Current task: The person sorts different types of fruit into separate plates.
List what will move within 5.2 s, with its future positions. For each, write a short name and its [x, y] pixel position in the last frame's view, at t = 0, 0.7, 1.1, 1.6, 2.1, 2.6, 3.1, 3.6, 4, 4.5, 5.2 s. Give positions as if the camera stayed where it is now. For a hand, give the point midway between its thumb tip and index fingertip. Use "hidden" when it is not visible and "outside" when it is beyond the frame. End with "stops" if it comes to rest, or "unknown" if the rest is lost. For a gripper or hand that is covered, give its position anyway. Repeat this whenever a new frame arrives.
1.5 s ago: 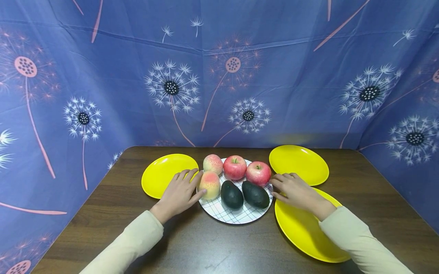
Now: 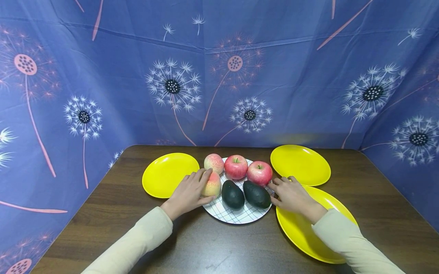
large yellow-pink peach: [211, 185] [212, 185] [211, 185] [205, 181] [193, 175] [180, 171] [170, 169] [164, 170] stops
left hand: [217, 185] [217, 186] [217, 185] [211, 181] [200, 174] [184, 170] [174, 167] [167, 167] stops

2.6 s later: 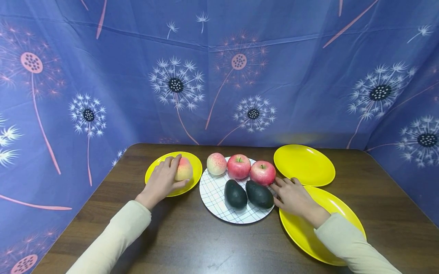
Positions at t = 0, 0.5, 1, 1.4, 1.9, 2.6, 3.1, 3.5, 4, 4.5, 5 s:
large yellow-pink peach: [182, 170] [173, 168] [167, 169] [165, 169] [165, 171] stops
left hand: [187, 169] [177, 166] [170, 166] [168, 167] [168, 169] [170, 167] [176, 162] [190, 160] [205, 161] [215, 164] [223, 164]

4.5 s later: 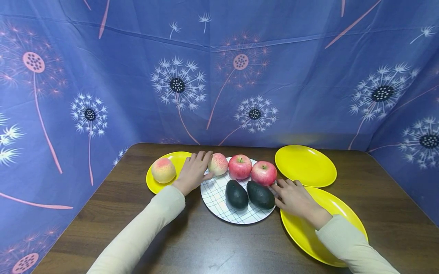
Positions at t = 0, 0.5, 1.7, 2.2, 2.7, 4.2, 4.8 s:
small pale speckled peach: [218, 164] [219, 164] [219, 164] [211, 162] [200, 159] [187, 164] [187, 164]
left hand: [216, 164] [225, 164] [225, 165] [216, 162] [205, 159] [191, 163] [192, 163]

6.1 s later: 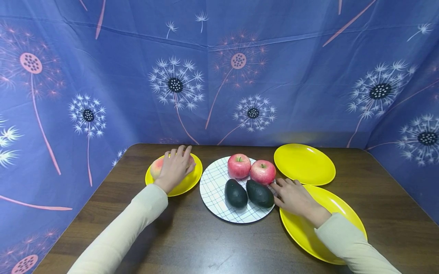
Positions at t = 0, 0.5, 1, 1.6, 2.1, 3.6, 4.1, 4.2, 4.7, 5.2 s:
left hand: [195, 155] [205, 161] [210, 173] [211, 183] [212, 190] [213, 195] stops
right hand: [277, 193] [276, 193] [278, 192] [282, 187] [284, 177] [265, 168] [262, 171] stops

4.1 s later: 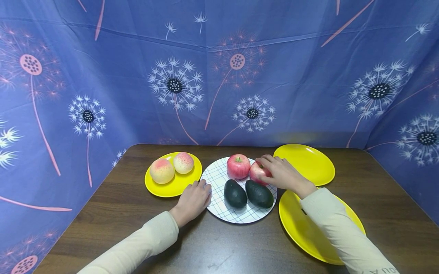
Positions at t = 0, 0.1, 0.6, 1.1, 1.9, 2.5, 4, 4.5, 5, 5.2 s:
red apple: [261, 172] [261, 172] [261, 172] [261, 172] [263, 170] [275, 162] [313, 159] [317, 162] stops
right hand: [262, 171] [261, 172] [260, 172] [260, 172] [262, 170] [275, 163] [314, 158] [319, 160] stops

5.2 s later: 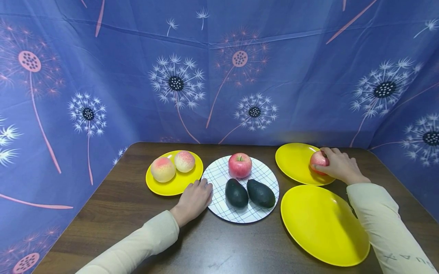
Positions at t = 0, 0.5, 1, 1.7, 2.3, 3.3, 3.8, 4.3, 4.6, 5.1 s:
right hand: [323, 160] [323, 158] [317, 155] [294, 159] [272, 164] [247, 164] [241, 166] stops

